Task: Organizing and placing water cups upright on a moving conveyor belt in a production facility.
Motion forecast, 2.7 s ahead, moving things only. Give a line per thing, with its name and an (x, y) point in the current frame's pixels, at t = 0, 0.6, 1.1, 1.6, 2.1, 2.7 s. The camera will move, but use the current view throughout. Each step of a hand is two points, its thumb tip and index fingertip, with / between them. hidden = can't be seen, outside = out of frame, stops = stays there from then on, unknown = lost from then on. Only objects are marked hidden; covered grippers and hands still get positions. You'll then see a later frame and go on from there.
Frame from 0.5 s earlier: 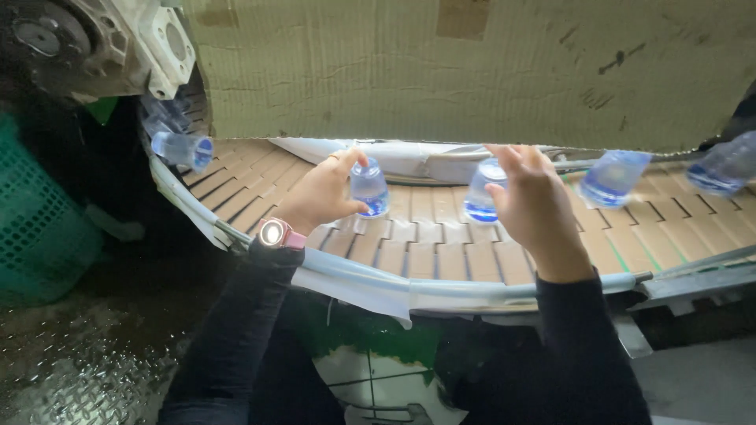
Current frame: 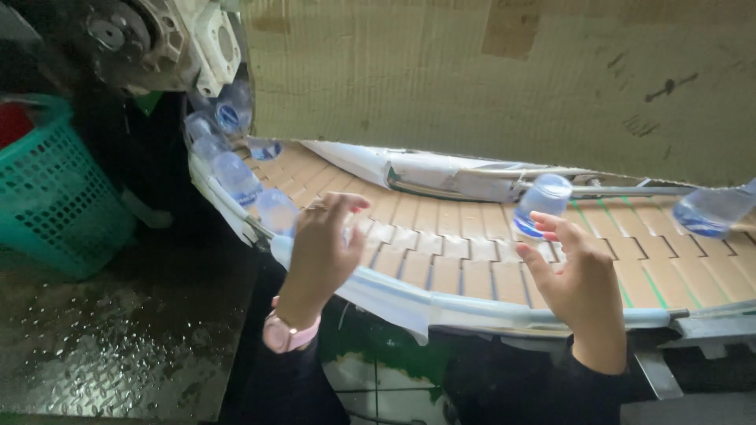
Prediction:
clear plastic water cup with blue lid: hidden (487, 220) (653, 202) hidden hidden hidden
clear plastic water cup with blue lid: hidden hidden hidden (426, 248) (507, 186) hidden
clear plastic water cup with blue lid: hidden hidden hidden hidden (413, 197) (542, 199)
clear plastic water cup with blue lid: hidden hidden hidden hidden (297, 214) (393, 195)
left hand: (359, 227)/(365, 207) (473, 190)/(496, 189) (403, 234)/(406, 179) (404, 254)/(398, 233) (412, 220)/(403, 176) (431, 269)/(406, 228)
right hand: (519, 245)/(532, 218) (562, 227)/(573, 216) (599, 236)/(610, 231) (446, 243)/(429, 216) (503, 248)/(497, 218) (518, 252)/(530, 220)

